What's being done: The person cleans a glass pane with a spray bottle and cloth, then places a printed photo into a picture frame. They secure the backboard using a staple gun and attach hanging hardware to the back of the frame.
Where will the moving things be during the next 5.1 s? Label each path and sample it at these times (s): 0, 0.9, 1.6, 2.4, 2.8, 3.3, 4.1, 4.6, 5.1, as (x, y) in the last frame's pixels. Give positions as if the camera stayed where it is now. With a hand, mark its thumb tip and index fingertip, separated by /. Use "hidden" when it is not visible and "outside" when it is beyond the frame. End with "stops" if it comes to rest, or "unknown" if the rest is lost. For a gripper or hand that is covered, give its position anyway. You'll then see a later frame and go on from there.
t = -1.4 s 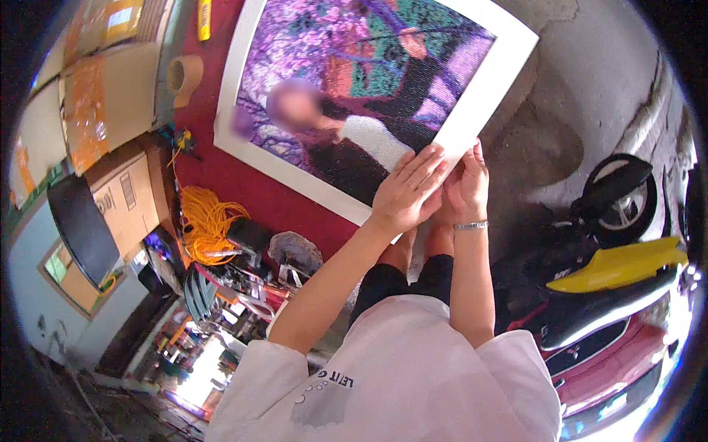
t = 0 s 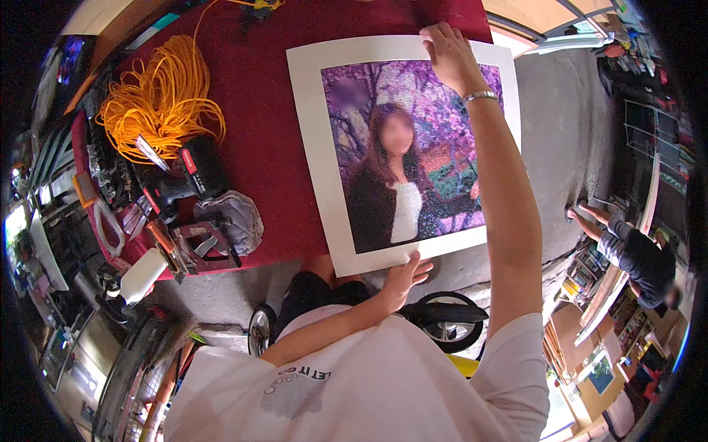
portrait photo with white mat: (404, 152) (472, 179) (410, 168) (398, 182) (396, 171) (396, 171) (396, 171) (396, 171) (416, 188)
small piece of white tape: hidden hidden hidden hidden hidden hidden (140, 290) (308, 289) (516, 251)
left hand: (418, 253)/(424, 254) (437, 68)/(417, 43) (306, 280)/(292, 263) (318, 291)/(309, 268) (304, 301)/(301, 285) (193, 307)/(196, 301) (152, 288)/(143, 283) (201, 300)/(198, 298) (383, 279)/(405, 268)
right hand: (428, 41)/(426, 30) (538, 265)/(542, 255) (485, 253)/(492, 249) (488, 243)/(495, 238) (493, 274)/(492, 271) (170, 303)/(170, 293) (146, 293)/(147, 287) (256, 317)/(258, 315) (490, 247)/(512, 251)

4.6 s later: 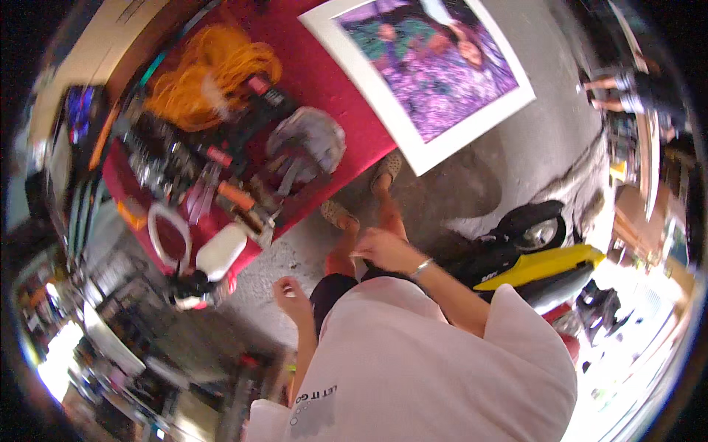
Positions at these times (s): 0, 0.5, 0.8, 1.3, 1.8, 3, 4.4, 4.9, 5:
portrait photo with white mat: (426, 66) (440, 63) (444, 64) (453, 63) (453, 63) (453, 63) (427, 54) (424, 40) (383, 18)
small piece of white tape: (402, 177) (545, 94) (536, 86) (487, 144) (473, 129) (475, 127) hidden hidden hidden
left hand: (292, 279)/(288, 280) (460, 153)/(472, 132) (465, 140)/(480, 123) (461, 140)/(480, 122) (457, 139)/(479, 114) (457, 140)/(483, 112) (472, 164)/(486, 128) (334, 251)/(329, 239) (317, 261)/(312, 250)
right hand: (359, 259)/(360, 257) (524, 99)/(543, 97) (518, 94)/(536, 88) (490, 146)/(487, 143) (479, 133)/(472, 133) (477, 132)/(472, 132) (453, 147)/(446, 136) (478, 163)/(477, 146) (443, 160)/(444, 141)

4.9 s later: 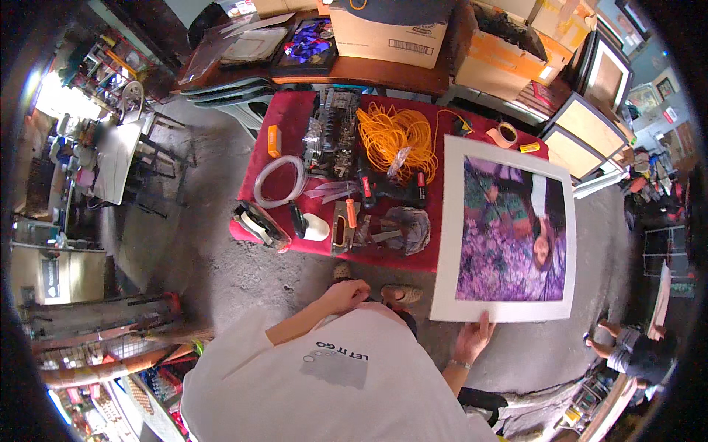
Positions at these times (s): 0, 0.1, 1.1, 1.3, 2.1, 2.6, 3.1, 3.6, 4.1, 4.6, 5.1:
portrait photo with white mat: (512, 232) (505, 206) (361, 124) stops
yellow utility knife: (530, 147) (530, 147) (530, 147) (530, 147) (542, 155) (524, 140) (531, 221) (365, 208) (373, 211) (377, 229) hidden
brown tape roll: (504, 135) (504, 135) (504, 135) (504, 135) (504, 135) (512, 138) (512, 200) (342, 212) (325, 200) (325, 200) hidden
small black and yellow tool on orange cord: (462, 125) (462, 125) (462, 125) (462, 125) (455, 118) (463, 178) (469, 213) (233, 170) (281, 197) (283, 193) hidden
left hand: (367, 297)/(368, 289) (348, 293)/(349, 286) (299, 308)/(297, 308) (323, 293)/(319, 292) (466, 138)/(462, 127) (473, 181)/(472, 172) (473, 226)/(460, 192) (251, 174)/(231, 171) (290, 203)/(275, 185) (241, 201)/(235, 200) (459, 187)/(452, 183)
right hand: (486, 313)/(492, 305) (473, 295)/(481, 288) (331, 194)/(326, 196) (422, 175)/(415, 173) (530, 166)/(531, 159) (517, 142)/(518, 147) (520, 216)/(519, 215) (358, 215)/(367, 207) (368, 221)/(377, 213) (401, 237)/(405, 227) (526, 288)/(526, 285)

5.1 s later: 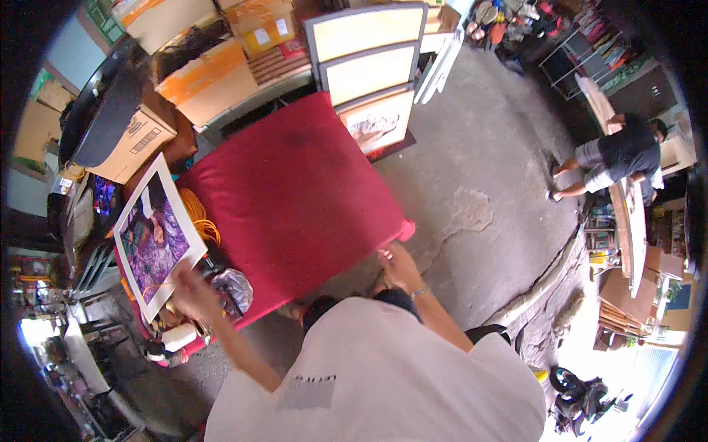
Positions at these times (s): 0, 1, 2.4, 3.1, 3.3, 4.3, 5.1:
small white art print: (376, 127) (376, 127) (443, 106) (436, 95) (429, 98) (427, 85) (427, 85)
left hand: (185, 268)/(185, 265) (349, 204)/(337, 210) (336, 190)/(316, 198) (333, 195)/(314, 205) (339, 191)/(319, 201) (337, 128)/(318, 132) (350, 139)/(341, 136)
right hand: (380, 256)/(380, 251) (423, 128)/(422, 122) (459, 98)/(454, 98) (443, 85)/(440, 85) (440, 86)/(438, 83) (407, 108)/(411, 103) (433, 101)/(430, 98)

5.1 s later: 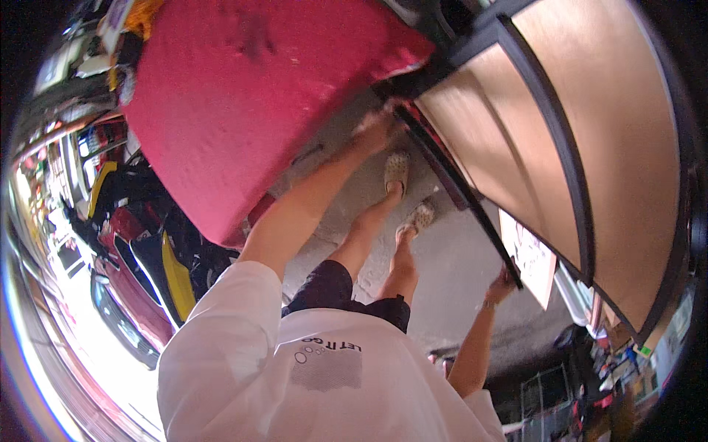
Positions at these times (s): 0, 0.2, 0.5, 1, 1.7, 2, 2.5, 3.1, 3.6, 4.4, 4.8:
black picture frame with glass pane: (459, 190) (480, 248) (425, 400) (175, 225) (212, 98) (229, 87) (211, 89) stops
left hand: (400, 125)/(403, 108) (414, 190)/(411, 162) (197, 394)/(154, 320) (83, 201)/(96, 196) (178, 180)/(180, 186) (189, 165)/(190, 174) (185, 166)/(188, 171) (198, 263)/(203, 262) (190, 211)/(196, 216) (103, 82)/(106, 80) (103, 63)/(104, 43)
right hand: (505, 265)/(512, 259) (532, 321)/(539, 316) unknown

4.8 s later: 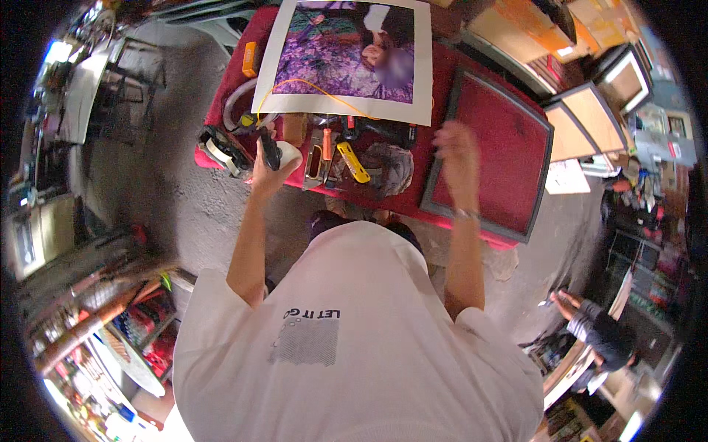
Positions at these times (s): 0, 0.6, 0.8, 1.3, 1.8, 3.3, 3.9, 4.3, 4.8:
white spray bottle with black nozzle: (281, 155) (273, 151) (277, 154) (383, 203) (458, 203) (303, 168) (281, 146) (290, 146) (290, 146)
gray cleaning cloth: (389, 169) (392, 168) (406, 171) (486, 204) (546, 239) (516, 177) (530, 184) (481, 197) (521, 125)
left hand: (298, 159)/(273, 132) (277, 138)/(266, 120) (281, 142)/(279, 118) (407, 193)/(423, 173) (481, 192)/(476, 185) (272, 159)/(249, 154) (252, 140)/(238, 144) (258, 167)/(243, 181) (441, 138)/(439, 117)
right hand: (453, 156)/(448, 147) (409, 170)/(414, 165) (421, 176)/(427, 170) (501, 201)/(496, 196) (553, 242)/(550, 238) (502, 169)/(522, 166) (517, 184)/(527, 172) (478, 206)/(475, 189) (503, 114)/(515, 110)

